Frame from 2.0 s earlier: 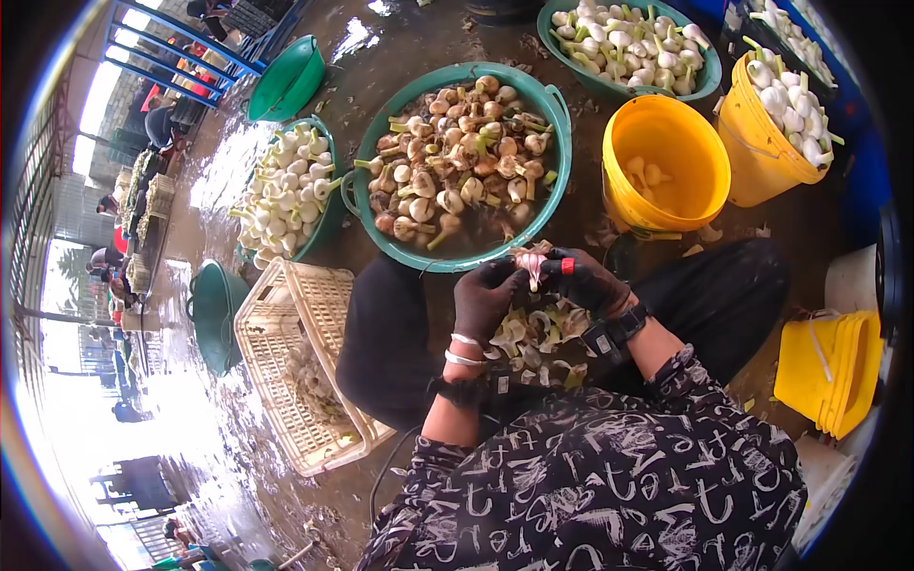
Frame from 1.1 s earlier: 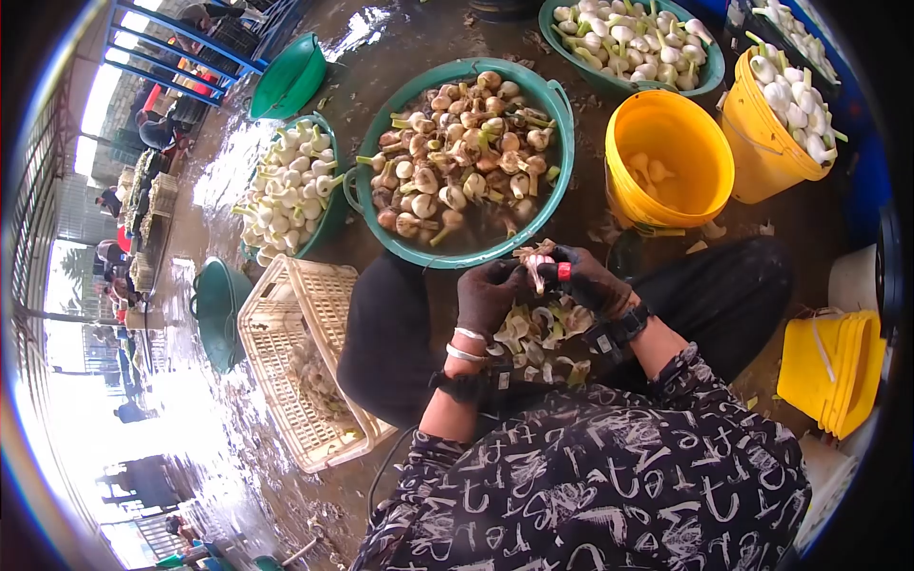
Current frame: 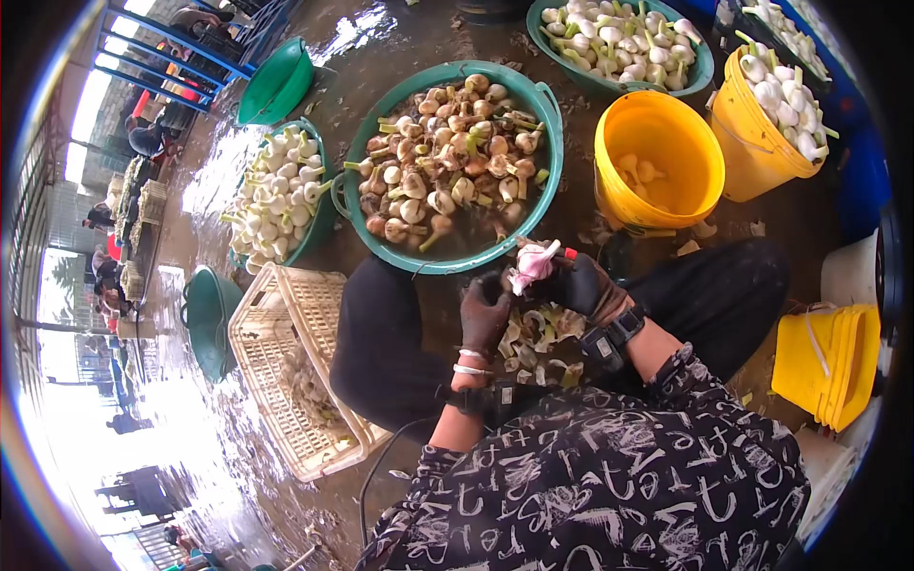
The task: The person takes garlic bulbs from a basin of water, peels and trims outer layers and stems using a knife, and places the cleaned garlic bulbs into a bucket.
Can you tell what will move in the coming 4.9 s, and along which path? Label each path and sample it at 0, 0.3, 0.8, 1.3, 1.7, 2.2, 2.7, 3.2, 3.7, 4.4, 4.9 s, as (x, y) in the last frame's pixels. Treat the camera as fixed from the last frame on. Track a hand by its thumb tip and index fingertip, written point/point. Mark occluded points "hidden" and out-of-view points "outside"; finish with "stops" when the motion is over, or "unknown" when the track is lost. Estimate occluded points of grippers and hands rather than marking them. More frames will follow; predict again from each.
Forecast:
pink-streaked garlic bulb: (534, 263) (529, 265) (533, 267) (536, 266) (531, 267) (523, 274) (540, 276) (542, 260) (487, 270) (551, 278) (663, 132)
left hand: (510, 291)/(500, 278) (521, 279)/(516, 262) (513, 272)/(518, 271) (549, 310)/(542, 302) (540, 280)/(522, 253) (518, 274)/(513, 259) (527, 282)/(524, 270) (531, 298)/(507, 273) (467, 260)/(481, 262) (515, 286)/(502, 274) (465, 223)/(441, 219)
right hand: (551, 256)/(526, 250) (541, 264)/(525, 256) (550, 251)/(526, 263) (551, 246)/(542, 267) (546, 255)/(529, 277) (541, 254)/(528, 269) (548, 258)/(538, 266) (548, 261)/(534, 263) (537, 295)/(547, 300) (549, 263)/(553, 277) (567, 220)/(538, 247)

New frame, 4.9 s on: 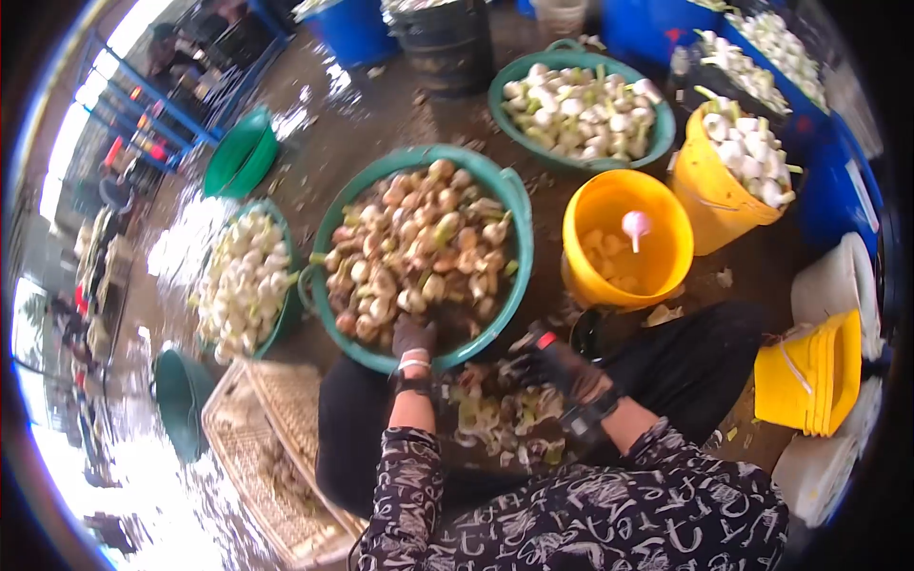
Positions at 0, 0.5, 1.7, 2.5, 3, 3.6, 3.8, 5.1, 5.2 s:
pink-streaked garlic bulb: (636, 224) hidden hidden hidden (639, 278) stops
white garlic bulb with green stem: hidden (508, 361) (519, 375) (513, 371) (519, 390) (522, 379) (533, 386) (495, 339) (512, 349)
left hand: (437, 321)/(413, 317) (513, 367)/(509, 348) (507, 387)/(507, 372) (490, 396)/(496, 389) (508, 385)/(507, 373) (509, 394)/(506, 371) (517, 397)/(519, 378) (506, 344)/(495, 329) (523, 360)/(511, 340)
right hand: (542, 321)/(514, 347) (523, 341)/(510, 366) (510, 379)/(509, 375) (533, 343)/(526, 346) (522, 362)/(510, 363) (522, 347)/(518, 349) (520, 357)/(517, 359) (520, 334)/(517, 341) (519, 335)/(517, 342)

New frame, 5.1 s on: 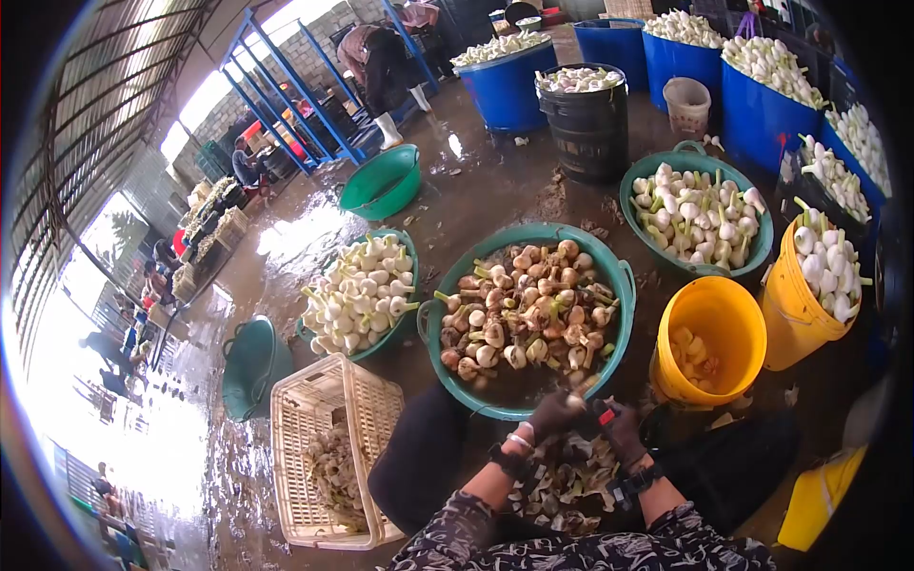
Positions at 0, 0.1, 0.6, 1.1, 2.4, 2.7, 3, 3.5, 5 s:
white garlic bulb with green stem: (577, 404) (589, 415) (580, 429) (584, 433) (591, 429) (587, 444) (599, 423) (587, 431) (574, 437)
left hand: (584, 411)/(579, 397) (595, 427)/(590, 409) (585, 436)/(586, 420) (579, 444)/(578, 432) (581, 468)/(576, 444) (581, 437)/(582, 433) (571, 478)/(570, 475) (566, 435)/(565, 429) (588, 453)/(577, 420)
right hand: (599, 403)/(595, 410) (599, 403)/(595, 410) (601, 427)/(590, 428) (588, 430)/(585, 438) (603, 418)/(593, 419) (596, 427)/(585, 433) (609, 415)/(597, 426) (599, 421)/(585, 431) (591, 422)/(588, 435)

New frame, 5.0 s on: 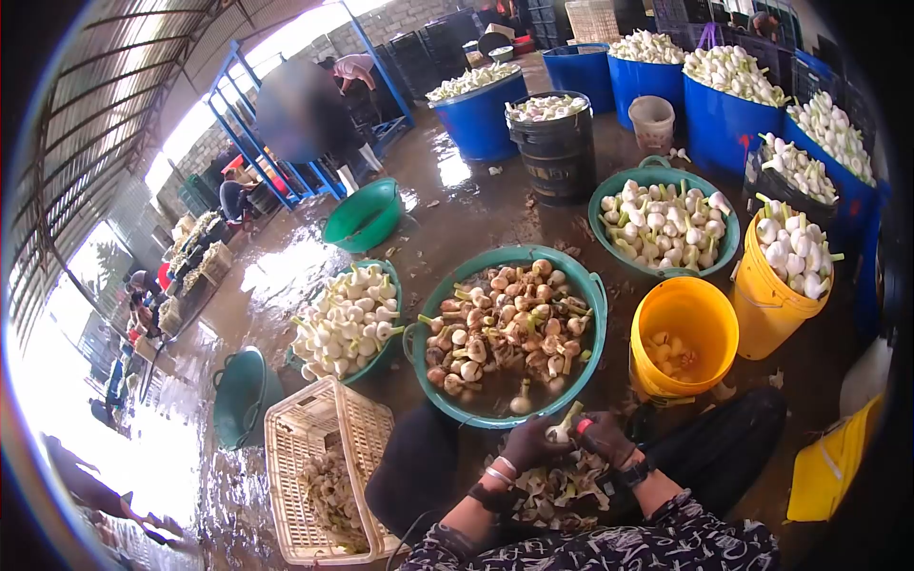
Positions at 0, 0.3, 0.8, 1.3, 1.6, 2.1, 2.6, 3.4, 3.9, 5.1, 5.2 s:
white garlic bulb with green stem: (558, 434) (559, 434) (575, 428) (540, 416) (561, 428) (584, 417) (571, 431) (687, 339) stops
large garlic bulb with stem: (521, 404) (521, 404) (521, 404) (521, 404) (521, 404) (521, 404) (526, 396) (564, 428) (575, 427) (585, 424) (580, 430)
left hand: (573, 447)/(560, 418) (573, 446)/(560, 422) (564, 429)/(550, 401) (543, 428)/(547, 423) (543, 429)/(549, 424) (533, 464)/(533, 453) (536, 404)/(518, 391) (574, 442)/(566, 415) (566, 436)/(556, 405) (571, 455)/(564, 427) (578, 445)/(569, 418)
right hand: (573, 418)/(571, 431) (573, 424)/(570, 432) (577, 420)/(568, 428) (573, 427)/(562, 408) (577, 419)/(572, 418) (594, 409)/(584, 409) (585, 404)/(585, 410) (580, 413)/(578, 422) (577, 426)/(565, 425) (581, 428)/(576, 413) (578, 430)/(572, 418)

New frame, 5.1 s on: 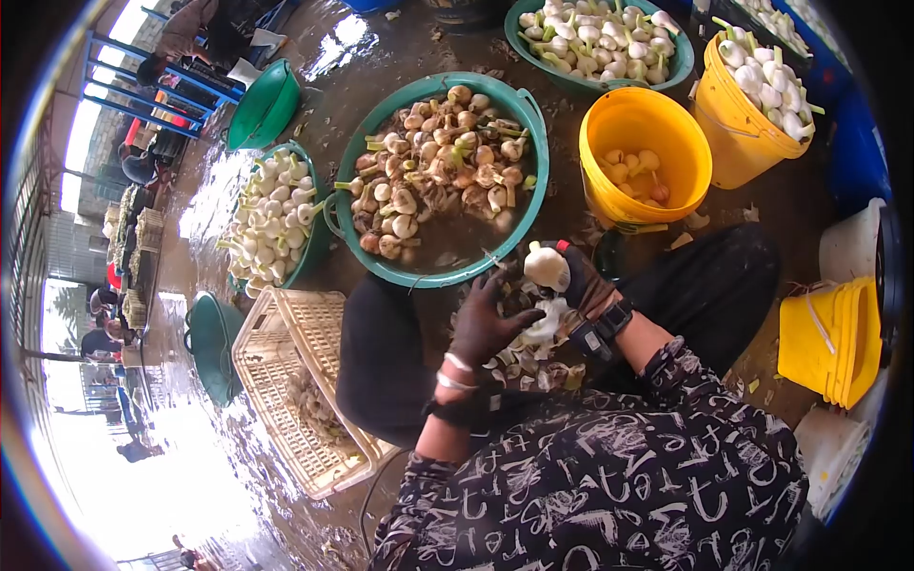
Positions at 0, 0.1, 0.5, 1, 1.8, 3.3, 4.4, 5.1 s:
large garlic bulb with stem: (546, 267) (541, 276) (535, 277) (537, 258) (648, 67) hidden hidden hidden
garlic bulb with long stem: hidden hidden hidden hidden hidden (498, 241) (551, 298) (539, 280)
left hand: (536, 311)/(519, 277) (543, 295)/(524, 262) (524, 280)/(517, 269) (520, 297)/(513, 295) (515, 311)/(510, 306) (515, 244)/(501, 241) (531, 302)/(529, 289) (495, 308)/(499, 295)
right hand: (542, 272)/(533, 254) (539, 276)/(528, 261) (544, 247)/(531, 253) (550, 238)/(533, 252) (661, 66)/(661, 71) (547, 216)/(554, 223) (540, 272)/(536, 282) (548, 251)/(545, 263)

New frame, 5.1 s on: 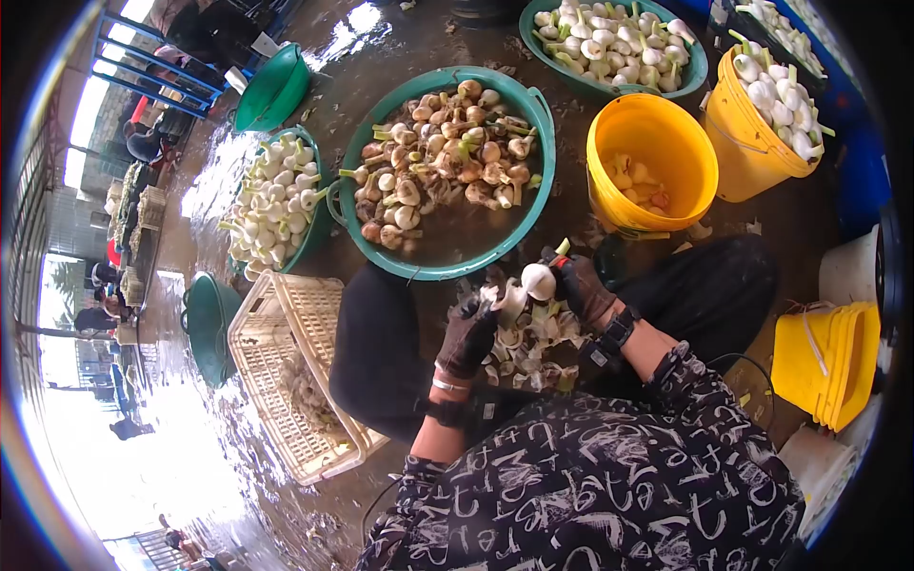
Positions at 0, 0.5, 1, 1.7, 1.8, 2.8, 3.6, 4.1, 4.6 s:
garlic bulb with long stem: (538, 280) (546, 278) (559, 267) (546, 271) (538, 286) hidden hidden hidden hidden
brownish unpeeled garlic bulb: hidden hidden hidden hidden hidden (529, 244) (534, 308) (515, 309) (528, 309)
left hand: (493, 305)/(497, 292) (522, 302)/(504, 269) (534, 317)/(535, 319) (520, 325)/(512, 319) (497, 280)/(483, 273) (547, 268)/(541, 252) (550, 327)/(530, 306) (530, 331)/(503, 315) (549, 339)/(530, 304)
right hand: (549, 251)/(545, 263) (551, 254)/(544, 255) (565, 247)/(555, 256) (558, 256)/(550, 264) (553, 263)/(547, 272) (560, 234)/(564, 241) (551, 307)/(548, 313) (526, 304)/(517, 312) (514, 344)/(505, 315)

